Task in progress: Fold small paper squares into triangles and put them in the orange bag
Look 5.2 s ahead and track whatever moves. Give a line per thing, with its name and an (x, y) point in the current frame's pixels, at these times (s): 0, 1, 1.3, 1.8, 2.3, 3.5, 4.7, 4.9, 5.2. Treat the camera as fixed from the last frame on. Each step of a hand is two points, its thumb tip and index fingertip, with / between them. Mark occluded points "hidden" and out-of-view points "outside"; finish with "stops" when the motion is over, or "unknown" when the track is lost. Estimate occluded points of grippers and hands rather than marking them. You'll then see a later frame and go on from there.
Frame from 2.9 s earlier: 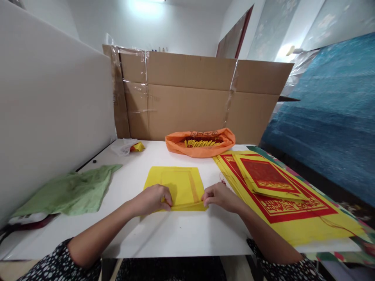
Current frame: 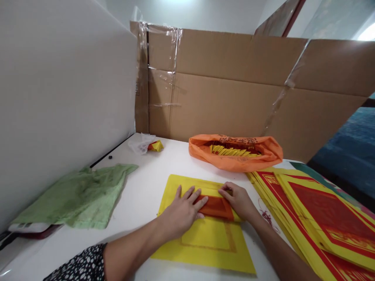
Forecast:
yellow paper square with orange foil patch: (206, 206) (208, 206) (206, 204) (207, 203) (204, 207) (200, 196) hidden hidden hidden
yellow paper square with orange foil patch: (205, 233) (205, 233) (205, 233) (205, 233) (205, 233) (208, 263) (207, 218) (205, 219) (206, 203)
left hand: (205, 215)/(209, 198) (206, 214)/(208, 197) (206, 216)/(208, 198) (206, 218)/(207, 198) (192, 237)/(200, 209) outside (191, 228)/(193, 230) (195, 210)/(196, 208) (202, 210)/(207, 199)
right hand: (220, 189)/(222, 193) (220, 188)/(222, 192) (224, 186)/(222, 186) (194, 239)/(199, 203) (207, 249)/(207, 213) (230, 194)/(227, 186) (241, 252)/(235, 232) (224, 211)/(226, 215) (213, 191)/(215, 191)

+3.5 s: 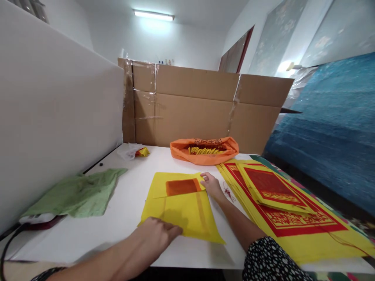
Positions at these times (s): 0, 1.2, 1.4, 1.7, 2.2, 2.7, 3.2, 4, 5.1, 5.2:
yellow paper square with orange foil patch: (179, 212) (181, 193) (181, 196) (184, 189) (183, 191) (183, 190) (183, 190) (181, 190) (172, 190) (174, 188)
left hand: (175, 236)/(177, 246) (171, 203)/(173, 205) (174, 191)/(175, 191) (181, 194)/(185, 187) (181, 197)/(185, 188) (180, 196)/(184, 188) (180, 196)/(184, 188) (187, 208)/(185, 186) (164, 193)/(167, 191) (167, 197)/(171, 192)
right hand: (202, 181)/(200, 176) (204, 211)/(201, 201) (195, 190)/(197, 193) (190, 181)/(192, 181) (191, 179)/(193, 183) (190, 179)/(193, 182) (190, 178)/(194, 182) (178, 221)/(179, 192) (174, 194)/(172, 189) (174, 190)/(170, 189)

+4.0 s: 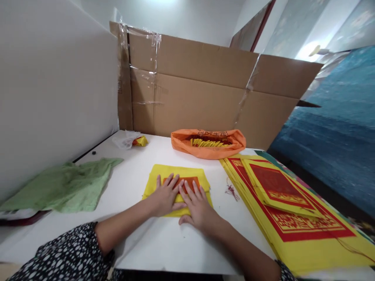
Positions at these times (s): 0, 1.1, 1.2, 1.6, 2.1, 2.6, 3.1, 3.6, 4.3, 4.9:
yellow paper square with orange foil patch: (180, 186) (171, 185) (174, 184) (179, 182) (180, 180) (179, 183) (178, 183) (181, 179) (183, 179) (182, 170)
left hand: (187, 205)/(185, 181) (162, 189)/(166, 186) (165, 193)/(171, 188) (160, 199)/(167, 194) (162, 199)/(170, 192) (177, 212)/(175, 191) (179, 217)/(175, 191) (181, 214)/(178, 191) (174, 184)/(175, 175) (172, 177)/(172, 161)
right hand: (177, 219)/(179, 187) (173, 190)/(171, 185) (174, 186)/(169, 184) (176, 198)/(169, 197) (174, 184)/(172, 180) (174, 183)/(169, 184) (174, 183)/(169, 184) (181, 184)/(177, 179) (187, 191)/(187, 180) (180, 179)/(186, 164)

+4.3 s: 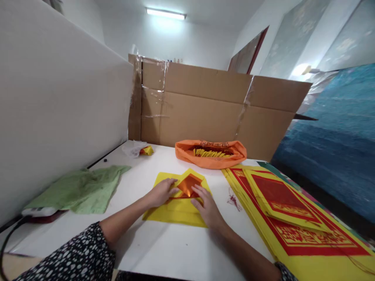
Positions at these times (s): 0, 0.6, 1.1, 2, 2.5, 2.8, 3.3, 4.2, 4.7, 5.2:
yellow paper square with orange foil patch: (186, 186) (186, 177) (191, 186) (185, 185) (186, 185) (186, 185) (190, 187) (193, 185) (188, 192) (187, 187)
left hand: (178, 191)/(180, 182) (176, 184)/(177, 169) (173, 195)/(183, 191) (170, 183)/(174, 184) (169, 183)/(173, 188) (169, 183)/(173, 188) (171, 197)/(180, 192) (190, 194)/(191, 181) (180, 203)/(188, 194) (184, 183)/(187, 178)
right hand: (191, 198)/(190, 187) (184, 186)/(190, 171) (194, 183)/(188, 178) (188, 188)/(184, 184) (188, 187)/(182, 188) (189, 187)/(183, 188) (189, 203)/(179, 193) (207, 183)/(207, 180) (201, 203)/(195, 205) (194, 185)/(190, 180)

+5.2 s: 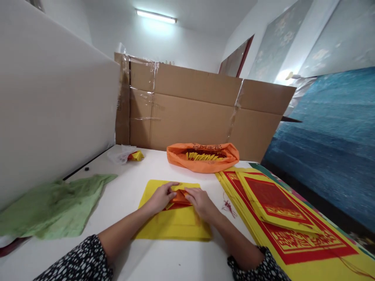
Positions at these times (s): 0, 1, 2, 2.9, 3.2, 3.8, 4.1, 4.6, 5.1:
yellow paper square with orange foil patch: (180, 196) (180, 197) (182, 195) (186, 183) (179, 192) (175, 193) stops
left hand: (177, 192)/(179, 186) (173, 194)/(179, 194) (175, 202)/(180, 193) (183, 178)/(183, 178) (175, 186)/(175, 188) (170, 207)/(180, 200) (175, 196)/(168, 199) stops
right hand: (187, 194)/(183, 188) (187, 201)/(182, 192) (185, 214)/(179, 200) (195, 195)/(211, 172) (188, 202)/(179, 193) (178, 202)/(177, 203) (177, 200)/(177, 198) (179, 204)/(174, 198) (171, 225)/(171, 207)

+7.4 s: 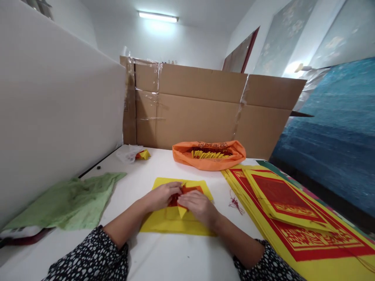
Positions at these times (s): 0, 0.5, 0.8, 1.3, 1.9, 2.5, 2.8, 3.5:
left hand: (174, 196)/(184, 196) (177, 206)/(186, 198) (179, 201)/(177, 201) (176, 207)/(181, 203) (182, 193)/(176, 194) (183, 192)/(176, 193) (181, 193)/(176, 193) (177, 192)/(182, 179)
right hand: (185, 204)/(176, 202) (186, 205)/(180, 206) (180, 199)/(183, 193) (180, 202)/(184, 202) (173, 227)/(176, 205) (171, 226)/(175, 204) (172, 226)/(174, 205) (178, 228)/(176, 205)

